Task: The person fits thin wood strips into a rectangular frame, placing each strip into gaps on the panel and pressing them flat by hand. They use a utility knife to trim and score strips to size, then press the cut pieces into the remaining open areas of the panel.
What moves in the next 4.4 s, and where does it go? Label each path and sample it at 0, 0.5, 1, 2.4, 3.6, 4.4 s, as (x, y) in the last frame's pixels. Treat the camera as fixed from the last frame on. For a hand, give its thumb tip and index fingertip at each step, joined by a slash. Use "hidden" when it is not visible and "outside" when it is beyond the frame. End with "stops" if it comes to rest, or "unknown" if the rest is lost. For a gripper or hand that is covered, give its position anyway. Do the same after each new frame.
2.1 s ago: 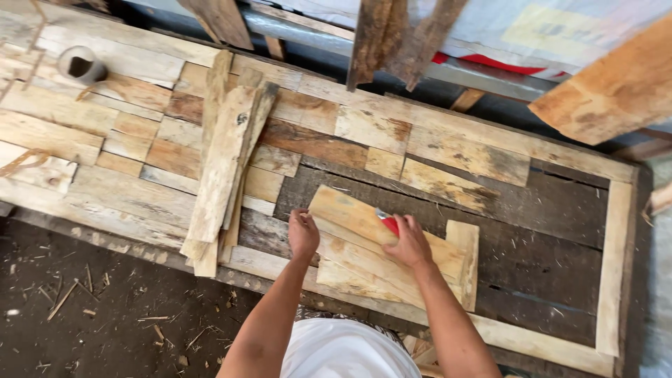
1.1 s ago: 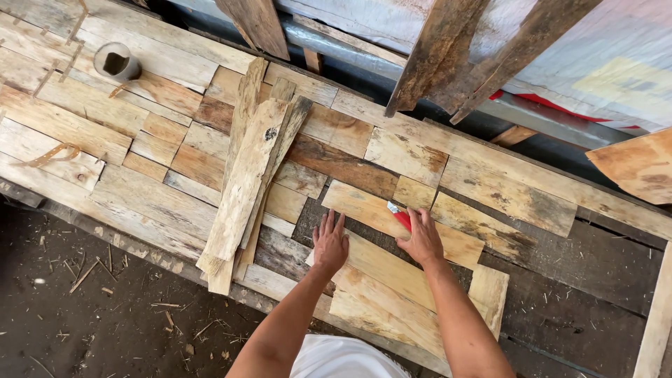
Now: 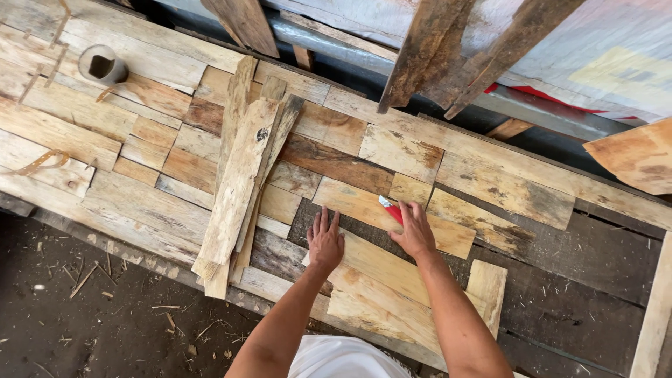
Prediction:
red utility knife: (393, 210) (392, 213) (412, 218) (464, 207) (462, 203) (414, 235)
tapered yellow wood strip with black stain: (479, 220) (479, 220) (479, 220) (482, 223) (486, 222) (402, 271)
left hand: (341, 236)/(335, 210) (342, 235)/(335, 211) (349, 235)/(340, 211) (384, 238)/(383, 213) (384, 239)/(383, 213) (350, 227)/(349, 211)
right hand: (389, 234)/(402, 199) (388, 235)/(401, 201) (399, 230)/(418, 206) (455, 227)/(472, 199) (453, 223)/(469, 193) (403, 249)/(418, 226)

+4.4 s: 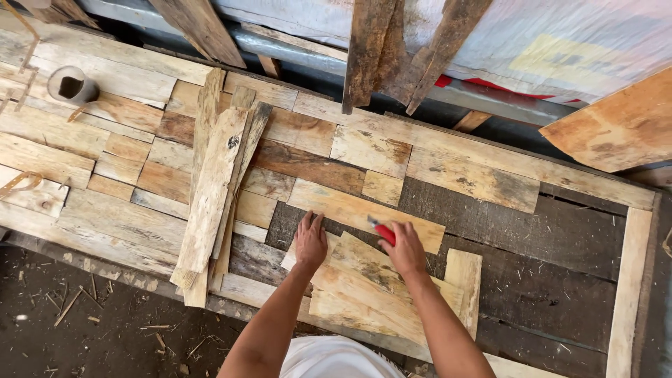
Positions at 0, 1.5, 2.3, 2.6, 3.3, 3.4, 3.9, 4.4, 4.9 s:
red utility knife: (384, 232) (387, 227) (421, 224) (464, 227) (504, 218) (503, 218) (500, 217) (500, 214) (513, 223)
long light orange wood strip: (365, 215) (361, 221) (394, 210) (438, 217) (480, 217) (479, 218) (477, 215) (478, 218) (477, 229)
tapered yellow wood strip with black stain: (378, 269) (391, 280) stops
left hand: (323, 228)/(321, 214) (320, 241)/(319, 222) (360, 232)/(352, 220) (384, 233)/(377, 219) (425, 236)/(421, 212) (425, 236)/(421, 212) (422, 239)/(420, 212) (422, 239)/(422, 213) (425, 238)/(417, 234)
right hand: (375, 246)/(389, 223) (383, 252)/(397, 219) (417, 248)/(432, 208) (459, 253)/(472, 213) (500, 245)/(509, 208) (498, 246)/(508, 208) (492, 241)/(506, 207) (488, 240)/(508, 210) (507, 233)/(513, 225)

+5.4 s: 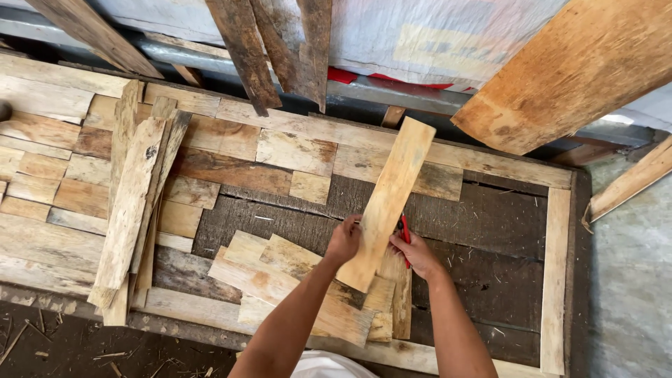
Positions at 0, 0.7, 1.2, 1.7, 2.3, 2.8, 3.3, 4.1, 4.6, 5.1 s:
red utility knife: (405, 237) (384, 223) (402, 204) (400, 200) (400, 200) (401, 202) (384, 216) (415, 195) (387, 208) (378, 207)
long light orange wood strip: (387, 204) (383, 225) (406, 206) (404, 202) (403, 201) (403, 202) (374, 220) (346, 211) (297, 202) (294, 201)
left hand: (358, 226)/(361, 218) (357, 212)/(366, 209) (350, 222)/(354, 209) (348, 225)/(351, 207) (349, 225)/(351, 206) (349, 226)/(351, 207) (354, 199)/(351, 192) (354, 203)/(355, 194) (329, 192)/(324, 180) (347, 224)/(364, 202)
right hand: (392, 238)/(393, 241) (379, 247)/(390, 204) (400, 224)/(412, 188) (397, 219)/(409, 184) (396, 220)/(409, 184) (397, 220)/(409, 185) (371, 234)/(376, 219) (411, 180)/(404, 182) (376, 213)/(377, 210) (377, 215)/(386, 196)

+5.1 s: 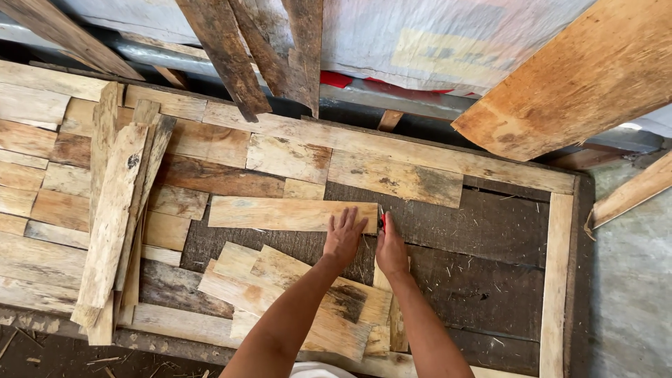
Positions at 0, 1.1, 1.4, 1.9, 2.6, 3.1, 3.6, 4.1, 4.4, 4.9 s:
red utility knife: (382, 222) (377, 220) (376, 220) (376, 233) (388, 246) (386, 241) (384, 230) (380, 216) stops
right hand: (381, 230)/(390, 210) (377, 233)/(387, 207) (378, 235)/(386, 209) (377, 248)/(386, 223) (385, 254)/(398, 234) (384, 251)/(397, 231) (381, 244)/(396, 220) (377, 230)/(390, 205) stops

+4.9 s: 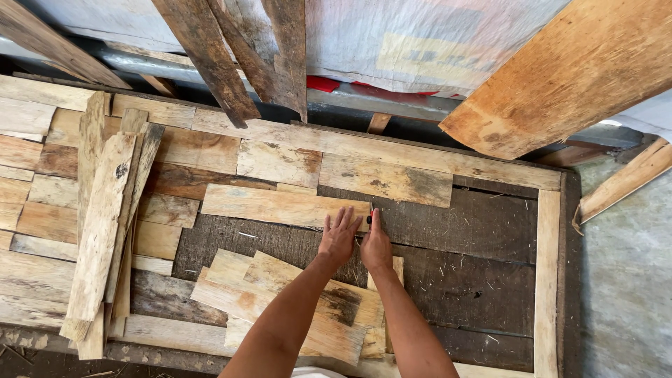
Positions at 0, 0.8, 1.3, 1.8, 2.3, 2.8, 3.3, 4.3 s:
red utility knife: (371, 218) (373, 248) (368, 215) (367, 216) (369, 260) (379, 224) (373, 222) (357, 215)
right hand: (368, 232)/(380, 207) (370, 263)/(384, 238) (369, 229)/(381, 204) (367, 229)/(379, 204) (370, 271)/(380, 246) (372, 231)/(382, 206) (367, 231)/(379, 206) (365, 231)/(376, 207)

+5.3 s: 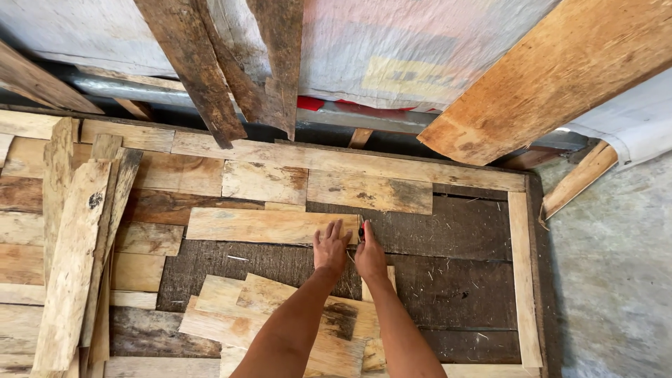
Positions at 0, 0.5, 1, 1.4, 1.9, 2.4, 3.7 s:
red utility knife: (362, 230) (362, 232) (384, 253) (401, 240) stops
left hand: (332, 252)/(351, 230) (334, 252)/(351, 230) (334, 250)/(351, 230) (333, 247)/(350, 230) (333, 249)/(349, 231) (331, 248)/(350, 231) (336, 260)/(342, 251)
right hand: (362, 242)/(370, 217) (361, 243)/(367, 219) (371, 263)/(380, 242) (385, 248)/(391, 243) (364, 232)/(351, 211) (361, 258)/(359, 241) (366, 255)/(357, 249)

